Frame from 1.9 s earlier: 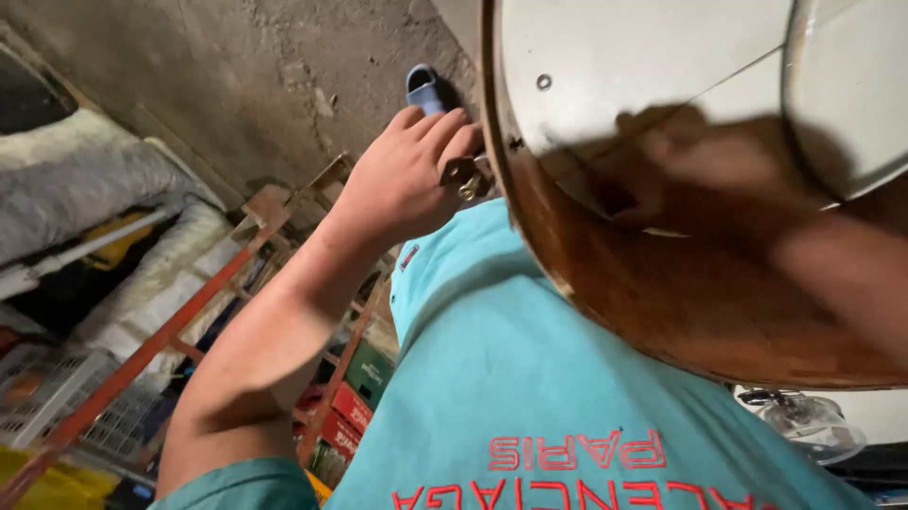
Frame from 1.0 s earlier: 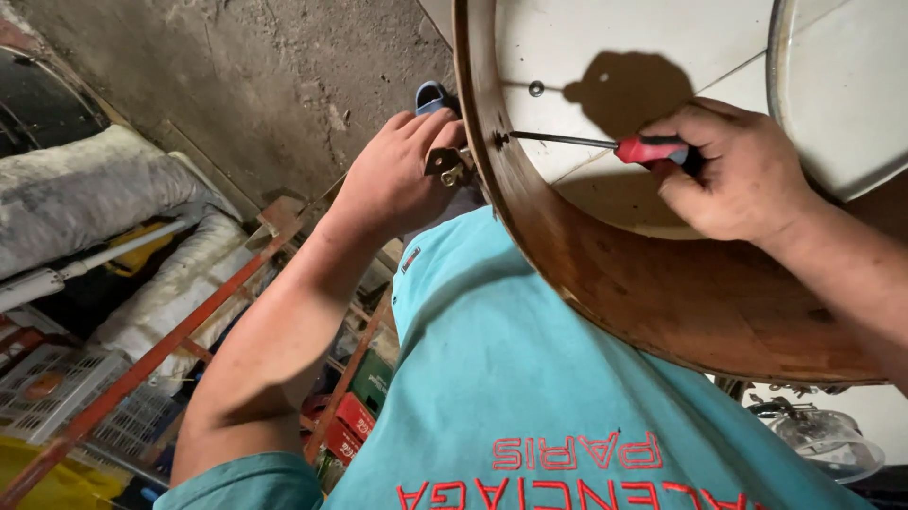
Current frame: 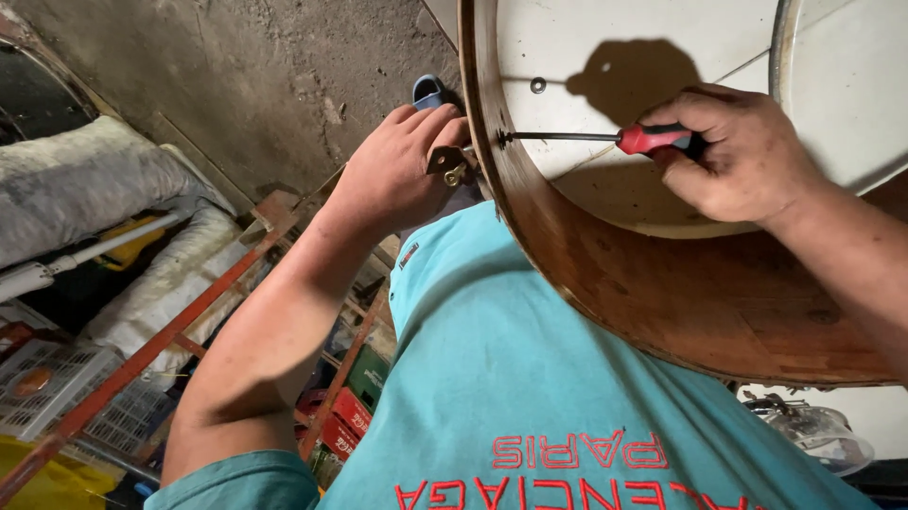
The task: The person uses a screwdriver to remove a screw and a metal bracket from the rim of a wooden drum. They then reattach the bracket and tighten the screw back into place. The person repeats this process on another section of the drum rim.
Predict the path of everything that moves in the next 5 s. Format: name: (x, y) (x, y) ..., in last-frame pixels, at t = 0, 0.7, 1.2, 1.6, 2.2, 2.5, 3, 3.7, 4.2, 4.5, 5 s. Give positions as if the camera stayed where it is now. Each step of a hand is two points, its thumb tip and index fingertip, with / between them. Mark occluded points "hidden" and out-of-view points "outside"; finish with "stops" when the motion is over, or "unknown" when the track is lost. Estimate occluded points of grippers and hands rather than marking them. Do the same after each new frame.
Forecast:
red and black screwdriver: (626, 139) (626, 120) (630, 120) (624, 105) (624, 122) (627, 122) (618, 119) (632, 95) (636, 105) (638, 109) (641, 115)
metal bracket with tension rod: (453, 166) (451, 166) (452, 170) (448, 167) (437, 174) (409, 182) (403, 177) (421, 183) (444, 179) (456, 174) (461, 186)
left hand: (466, 147)/(465, 139) (461, 148)/(464, 138) (458, 145)/(459, 143) (454, 144)/(460, 143) (456, 158)/(467, 135) (427, 170)/(438, 157) (444, 177)/(460, 162) (442, 169)/(460, 150) (462, 160)/(462, 158) (454, 130)/(458, 142) (472, 142)/(472, 132)
right hand: (673, 158)/(646, 124) (652, 135)/(651, 96) (655, 147)/(638, 107) (664, 126)/(650, 88) (666, 125)/(673, 96) (662, 125)/(655, 98) (650, 139)/(624, 112) (656, 101)/(636, 101) unknown

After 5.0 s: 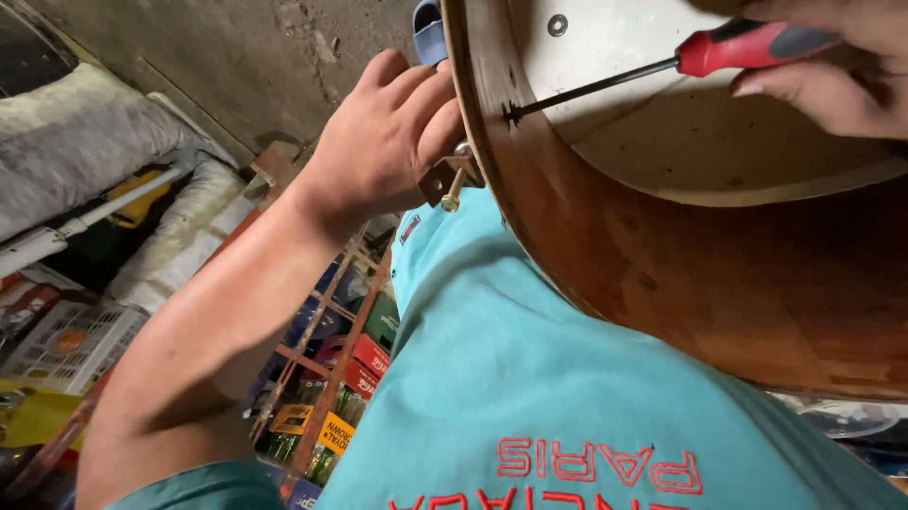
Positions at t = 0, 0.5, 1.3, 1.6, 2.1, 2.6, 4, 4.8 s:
red and black screwdriver: (685, 58) (682, 49) (683, 75) (682, 71) (678, 108) outside (750, 45) (750, 45)
metal bracket with tension rod: (454, 176) (453, 178) (457, 174) (462, 180) (482, 197) (480, 134) (484, 126) (482, 136)
left hand: (466, 122)/(467, 104) (476, 136)/(462, 118) (469, 119)/(457, 117) (477, 127)/(463, 116) (473, 144)/(468, 116) (491, 149)/(483, 109) (479, 142)/(477, 97) (495, 153)/(496, 110)
right hand: (737, 89)/(747, 11) (740, 73)/(714, 36) (718, 18)/(733, 32) (715, 38)/(723, 51) (715, 80)/(731, 97) outside (519, 85)/(529, 107) (521, 76)/(531, 119)

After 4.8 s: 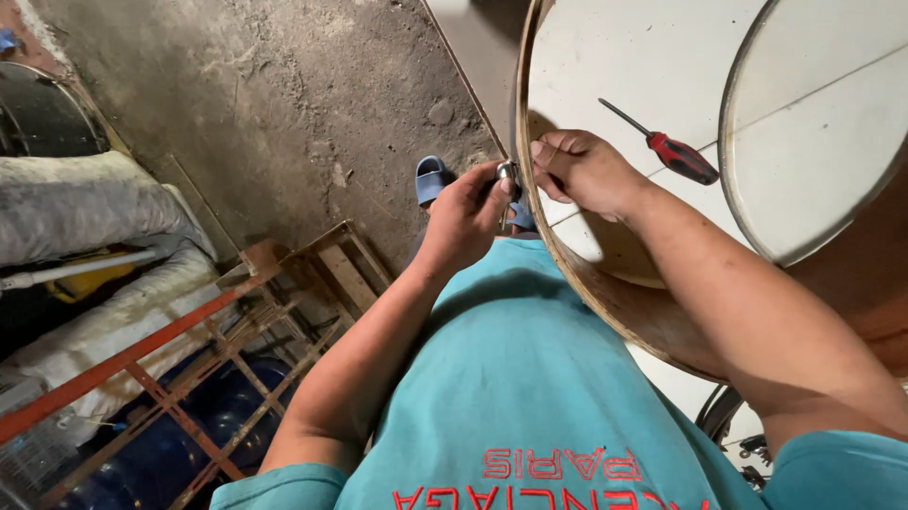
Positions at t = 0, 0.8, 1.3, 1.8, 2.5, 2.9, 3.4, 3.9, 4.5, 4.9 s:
red and black screwdriver: (657, 142) (664, 140) (631, 176) (632, 177) (641, 165) (640, 141) (633, 156) (635, 151) (640, 139) (644, 145)
metal bracket with tension rod: (506, 176) (510, 184) (511, 197) (510, 198) (508, 203) (508, 193) (511, 179) (511, 190) stops
left hand: (516, 184)/(516, 163) (513, 183)/(514, 161) (509, 183)/(516, 159) (510, 181)/(515, 159) (507, 183)/(513, 162) (506, 184)/(510, 159) (509, 181)/(514, 159) (509, 181)/(513, 156) (508, 168)/(517, 155) (511, 165)/(520, 155)
right hand: (533, 147)/(536, 174) (664, 168)/(680, 144) (633, 192)/(635, 195) (637, 195)/(636, 191) (642, 157)/(652, 186) (638, 128)/(673, 167) (653, 169)/(637, 151) (643, 168)/(651, 133) (688, 145)/(711, 114) (706, 149)/(723, 120)

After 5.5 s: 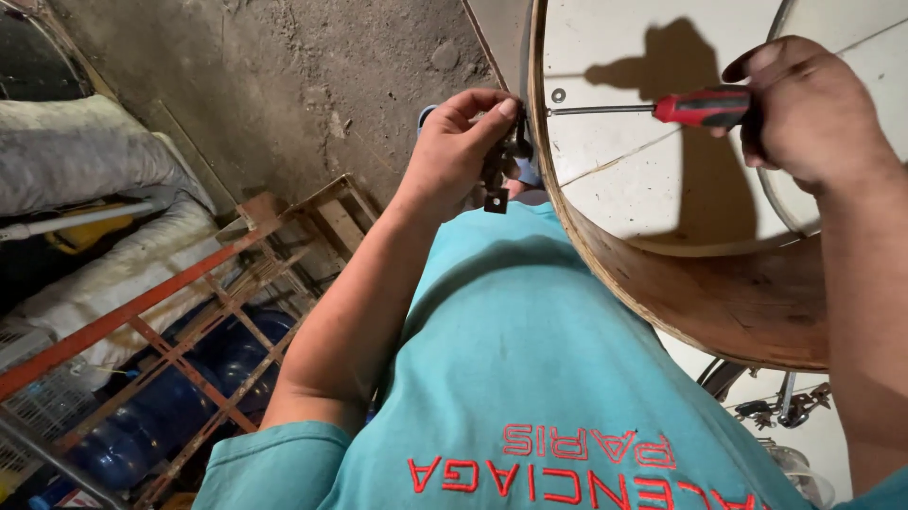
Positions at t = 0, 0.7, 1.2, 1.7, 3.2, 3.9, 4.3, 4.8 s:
red and black screwdriver: (663, 109) (679, 100) (696, 84) (662, 72) stops
metal bracket with tension rod: (502, 153) (501, 107) (479, 115) (476, 153) (258, 263) (210, 237) (212, 235) (258, 231)
small dark screw: (548, 112) hidden hidden hidden (449, 298) (348, 223) (384, 179) (407, 191)
left hand: (512, 108)/(517, 111) (507, 121)/(509, 129) (486, 128)/(491, 135) (502, 172)/(502, 141) (304, 309)/(268, 235) (287, 270)/(224, 209) (255, 238)/(243, 181) (300, 248)/(285, 186)
right hand: (761, 53)/(741, 81) (745, 98)/(776, 68) (743, 97)/(761, 86) (579, 120)/(566, 92) (442, 313)/(474, 297) (351, 244)/(377, 227) (389, 189)/(411, 179) (428, 187)/(434, 190)

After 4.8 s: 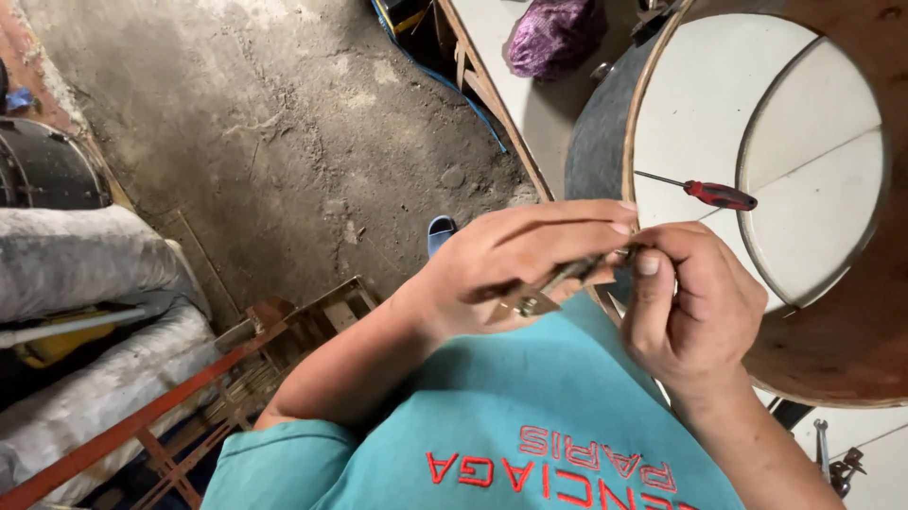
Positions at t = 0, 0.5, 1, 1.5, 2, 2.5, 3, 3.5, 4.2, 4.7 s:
metal bracket with tension rod: (567, 273) (564, 265) (563, 282) (567, 271) (564, 229) (570, 247) (569, 246) (567, 228) (561, 247) (562, 244)
small dark screw: (629, 252) (622, 254) (621, 247) (619, 247) (625, 239) (628, 245) (629, 249) (623, 250) (619, 249) (607, 263)
left hand: (596, 284)/(618, 238) (600, 289)/(607, 236) (587, 284)/(611, 248) (592, 282)/(605, 240) (590, 255)/(602, 210) (600, 267)/(612, 226) (601, 270)/(612, 226) (588, 255)/(602, 221) (590, 270)/(601, 228) (587, 276)/(599, 237)
right hand: (661, 245)/(644, 251) (658, 253)/(641, 254) (645, 253)/(638, 255) (646, 214)/(630, 287) (647, 259)/(661, 225) (653, 247)/(652, 239) (673, 238)/(641, 265) (630, 255)/(643, 245) (636, 260)/(643, 252) (619, 268)/(620, 255)

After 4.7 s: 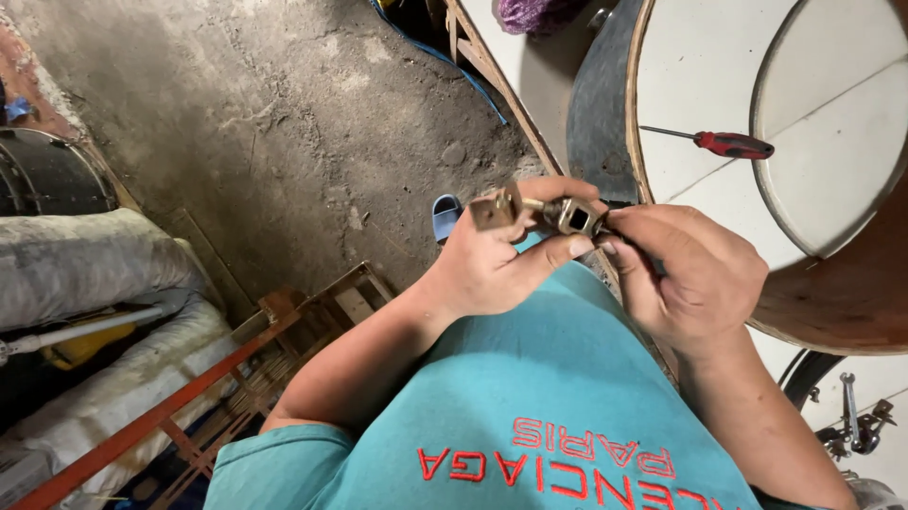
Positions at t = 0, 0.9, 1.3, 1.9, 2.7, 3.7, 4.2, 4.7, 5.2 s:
metal bracket with tension rod: (553, 213) (563, 200) (566, 196) (540, 178) (431, 248) (431, 305) (463, 292) (443, 283) (431, 261)
small dark screw: (603, 229) (602, 241) (602, 246) (644, 217) (652, 238) hidden hidden hidden hidden
left hand: (581, 244)/(592, 203) (580, 224)/(593, 193) (582, 227)/(598, 186) (555, 209)/(568, 181) (450, 262)/(446, 257) (435, 305)/(437, 310) (461, 295)/(461, 299) (446, 285)/(448, 289) (446, 263)/(445, 258)
right hand: (615, 234)/(616, 221) (596, 246)/(597, 248) (592, 254)/(597, 233) (642, 217)/(653, 209) (659, 251)/(655, 233) (508, 320)/(512, 322) (536, 319)/(536, 320) (521, 310)/(523, 312) (474, 274)/(470, 268)

